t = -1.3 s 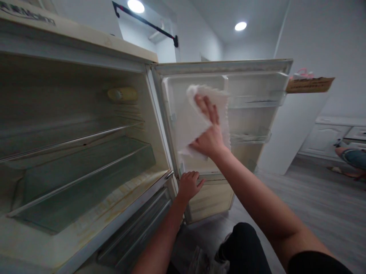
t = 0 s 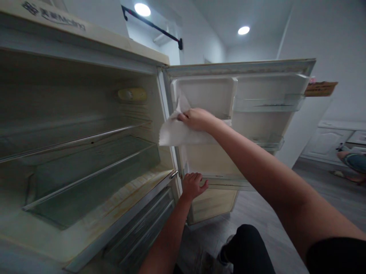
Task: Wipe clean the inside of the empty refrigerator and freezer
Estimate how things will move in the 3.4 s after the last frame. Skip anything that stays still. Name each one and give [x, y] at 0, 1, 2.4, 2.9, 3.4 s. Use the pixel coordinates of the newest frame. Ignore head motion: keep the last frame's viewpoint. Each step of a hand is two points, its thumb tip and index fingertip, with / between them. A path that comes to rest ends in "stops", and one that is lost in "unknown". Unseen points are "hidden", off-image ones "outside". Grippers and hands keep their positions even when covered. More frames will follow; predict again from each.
white cleaning cloth: [182, 126] [199, 130] [188, 104] [214, 103] [189, 114]
left hand: [205, 181]/[201, 181] [206, 180]/[201, 181] [214, 184]/[204, 181] [213, 183]/[205, 181] [216, 181]/[206, 179]
right hand: [177, 116]/[185, 121] [193, 126]/[199, 128] [195, 108]/[186, 105] [208, 100]/[215, 103] [193, 115]/[185, 113]

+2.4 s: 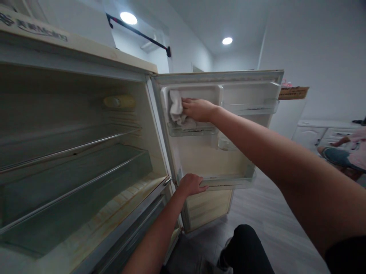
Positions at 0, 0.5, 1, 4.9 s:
white cleaning cloth: [178, 110] [203, 109] [180, 120] [258, 97]
left hand: [208, 187]/[199, 186] [208, 187]/[199, 185] [210, 185]/[200, 183] [200, 196]/[191, 193]
right hand: [185, 115]/[176, 111] [198, 107]/[205, 109] [184, 121]/[176, 119] [301, 52]/[272, 80]

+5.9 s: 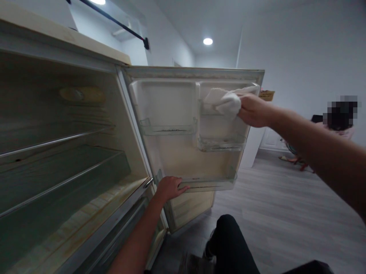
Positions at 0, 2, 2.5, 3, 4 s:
white cleaning cloth: [228, 102] [236, 123] [205, 130] [224, 124] [216, 130]
right hand: [227, 108]/[224, 107] [229, 129]/[228, 127] [201, 127]/[202, 125] [217, 128]/[219, 127] [218, 137]/[221, 139]

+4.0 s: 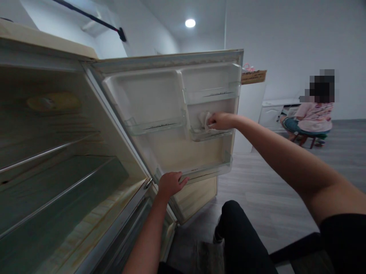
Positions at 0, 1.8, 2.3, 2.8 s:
white cleaning cloth: [207, 120] [212, 142] [197, 156] [159, 149]
left hand: [188, 177]/[179, 181] [189, 177]/[180, 181] [181, 181]/[178, 181] [189, 178]/[181, 180]
right hand: [210, 128]/[213, 130] [222, 127]/[217, 119] [189, 155]/[172, 160] [158, 147]/[156, 137]

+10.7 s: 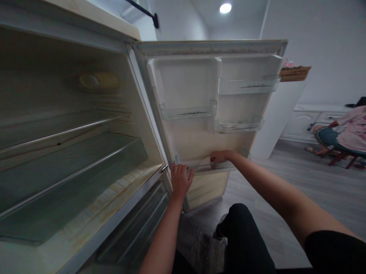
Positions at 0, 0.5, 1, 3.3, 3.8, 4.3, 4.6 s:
white cleaning cloth: [207, 162] [195, 170] [181, 180] hidden [201, 176] [230, 163] [201, 164]
left hand: [193, 170]/[190, 169] [192, 170]/[189, 169] [183, 174]/[176, 164] [194, 167]/[193, 167] [192, 169]/[191, 168] [189, 171]/[188, 171] [183, 178]/[186, 174]

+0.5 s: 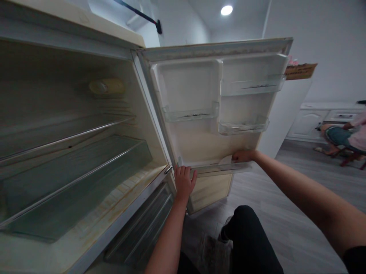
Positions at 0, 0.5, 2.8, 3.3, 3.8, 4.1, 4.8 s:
white cleaning cloth: [199, 171] [184, 181] hidden [205, 177] [234, 164] [205, 166] [201, 164]
left hand: [196, 171]/[193, 170] [186, 175]/[180, 165] [197, 169]/[196, 168] [196, 170]/[195, 169] [193, 173]/[192, 172] [187, 179]/[190, 176] [190, 176]/[190, 173]

